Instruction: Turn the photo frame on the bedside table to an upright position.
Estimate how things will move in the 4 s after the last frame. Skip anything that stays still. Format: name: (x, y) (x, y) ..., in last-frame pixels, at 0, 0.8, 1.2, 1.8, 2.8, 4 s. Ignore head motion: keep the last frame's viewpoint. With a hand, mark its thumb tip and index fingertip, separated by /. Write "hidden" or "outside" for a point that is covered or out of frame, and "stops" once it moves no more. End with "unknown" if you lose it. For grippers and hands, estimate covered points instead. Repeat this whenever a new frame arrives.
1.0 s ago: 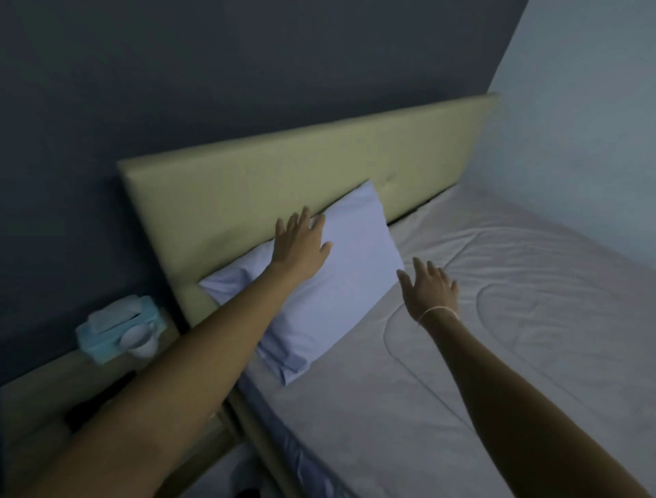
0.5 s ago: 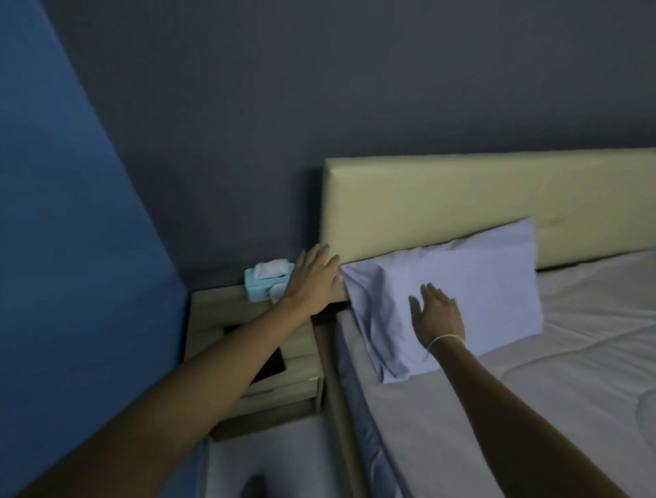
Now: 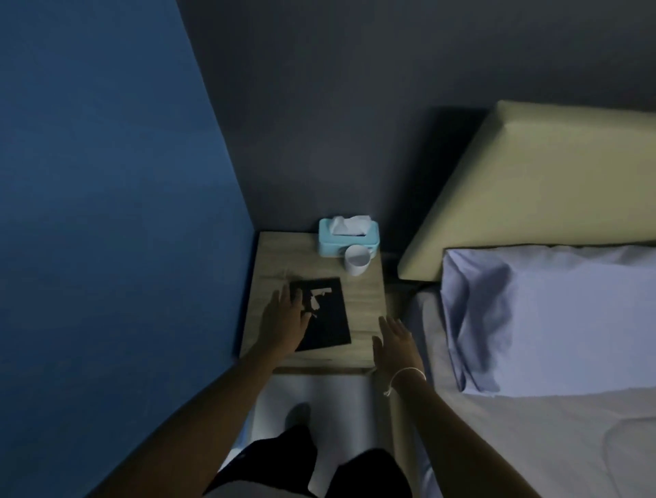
black-backed photo frame: (320, 313) (320, 313) (315, 310) (316, 309) (315, 300) (309, 259)
left hand: (309, 310)/(298, 286) (310, 327)/(294, 311) (307, 321)/(290, 307) (313, 339)/(311, 314) (307, 320)/(309, 302) (280, 260)/(284, 256)
right hand: (373, 337)/(379, 315) (331, 329)/(337, 314) (336, 321)/(337, 311) (341, 314)/(337, 308) (319, 280)/(312, 278) (334, 266)/(333, 268)

